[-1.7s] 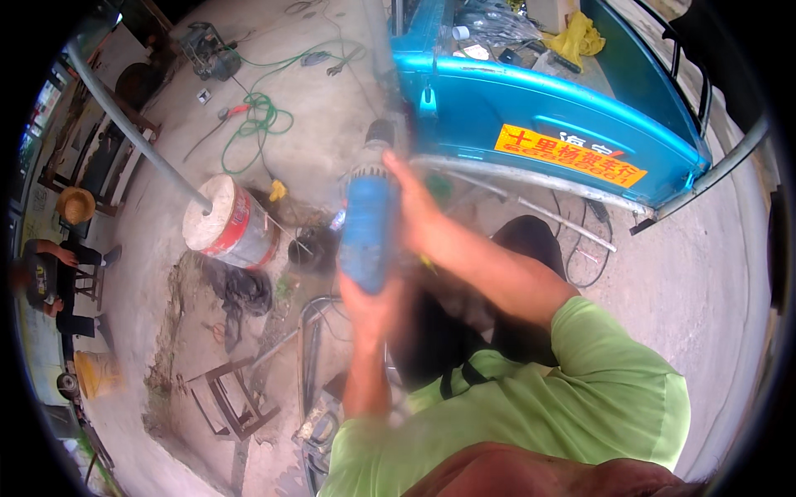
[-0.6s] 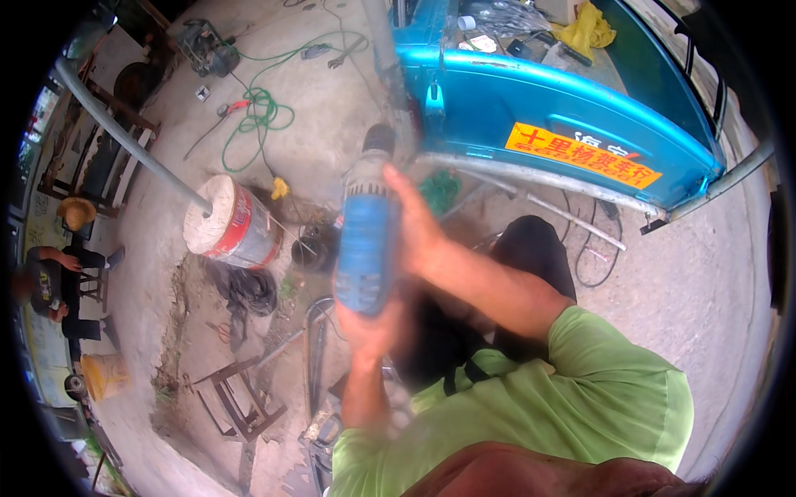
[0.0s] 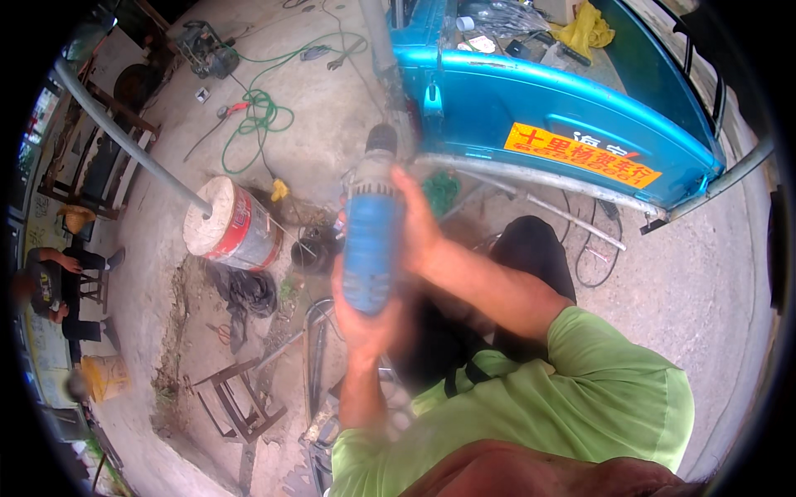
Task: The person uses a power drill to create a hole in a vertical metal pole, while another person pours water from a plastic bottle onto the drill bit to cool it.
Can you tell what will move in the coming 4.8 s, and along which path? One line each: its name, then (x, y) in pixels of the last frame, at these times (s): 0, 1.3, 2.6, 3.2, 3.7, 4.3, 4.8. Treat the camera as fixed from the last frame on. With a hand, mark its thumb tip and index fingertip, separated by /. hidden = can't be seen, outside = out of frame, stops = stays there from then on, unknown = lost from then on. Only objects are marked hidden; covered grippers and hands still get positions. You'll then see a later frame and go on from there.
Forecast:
blue and grey power drill: (372, 224) (370, 212) (358, 213) (351, 215) (342, 223) (342, 233) (342, 231)
left hand: (395, 292)/(346, 254) (391, 281)/(349, 246) (382, 275)/(363, 256) (370, 270)/(361, 260) (360, 279)/(354, 269) (371, 287)/(367, 277) (372, 286)/(365, 272)
right hand: (398, 164)/(346, 196) (396, 154)/(346, 185) (384, 156)/(347, 179) (476, 21)/(485, 27) (464, 45)/(468, 50) (450, 52)/(443, 67) (450, 57)/(442, 66)

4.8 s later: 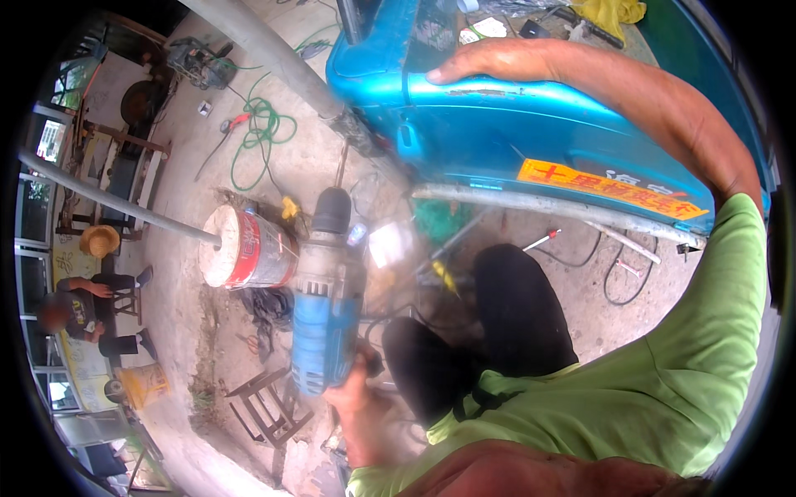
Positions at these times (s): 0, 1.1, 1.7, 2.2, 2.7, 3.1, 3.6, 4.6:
right hand: (427, 80)/(429, 80) (431, 90)/(444, 89) (432, 93)/(446, 87) (435, 95)/(446, 92) (435, 92)/(454, 92) (438, 96)/(452, 97) stops

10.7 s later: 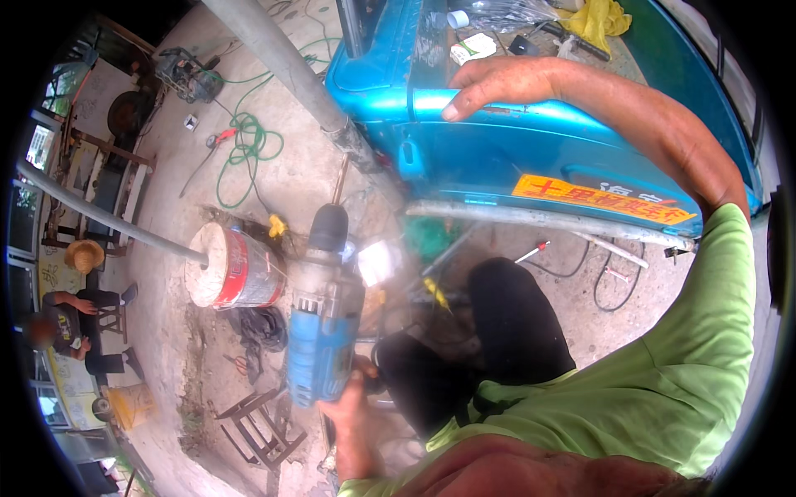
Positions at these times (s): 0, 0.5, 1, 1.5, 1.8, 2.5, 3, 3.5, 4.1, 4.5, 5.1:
blue and grey power drill: (323, 316) (325, 316) (324, 315) (326, 312) (323, 310) (304, 333) (312, 325) (339, 309) (356, 319) stops
left hand: (358, 371)/(347, 355) (358, 371)/(350, 358) (357, 371)/(349, 357) (357, 369)/(349, 353) (355, 367)/(350, 354) (341, 375)/(344, 364) (350, 372)/(347, 359) (364, 370)/(359, 355) (372, 376)/(365, 360) (379, 378)/(375, 366) (379, 373)/(381, 368)

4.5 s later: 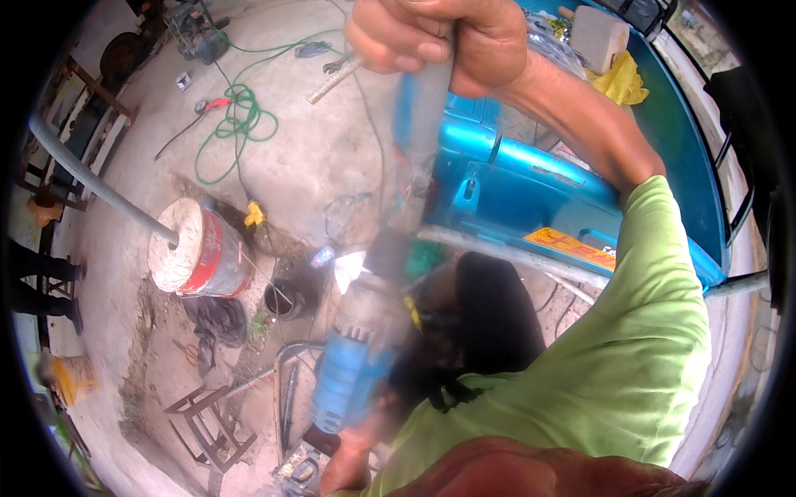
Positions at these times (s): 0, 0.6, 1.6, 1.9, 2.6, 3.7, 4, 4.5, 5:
left hand: (377, 398)/(372, 386) (381, 395)/(381, 389) (384, 391)/(382, 383) (389, 396)/(389, 387) (390, 396)/(389, 385) (388, 394)/(390, 385) (390, 394)/(391, 385) (395, 393)/(399, 387) (393, 392)/(397, 387)
right hand: outside/(447, 25) outside/(425, 27) outside/(426, 23) outside/(419, 22) outside/(409, 19) outside/(416, 21) outside/(403, 22) outside/(403, 25) outside/(423, 29)

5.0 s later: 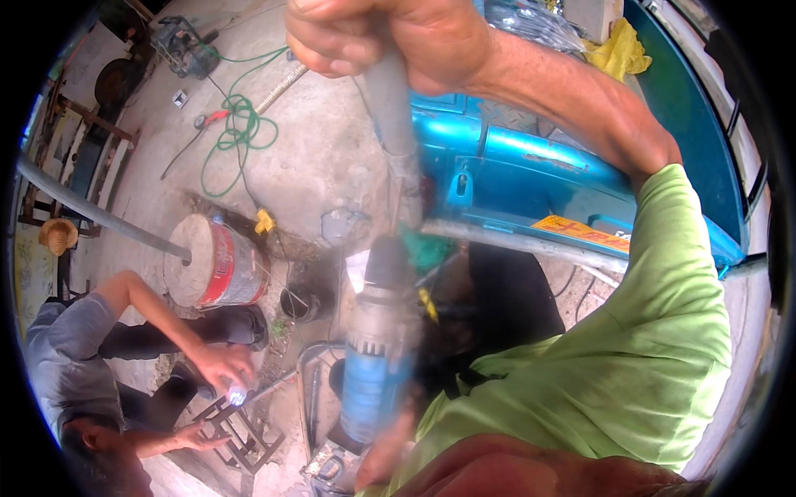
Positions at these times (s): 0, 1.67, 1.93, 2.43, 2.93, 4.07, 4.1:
blue and grey power drill: (379, 344) (383, 347) (383, 347) (383, 347) (383, 347) (392, 336) (393, 335)
left hand: (404, 393)/(408, 388) (415, 394)/(415, 386) (419, 394)/(420, 389) (415, 393)/(413, 379) (411, 394)/(412, 386) (386, 266)/(401, 258) (385, 268)/(401, 260)
right hand: outside/(357, 30) outside/(357, 24) outside/(350, 31) outside/(351, 31) outside/(352, 27) outside/(334, 30) outside/(335, 33)

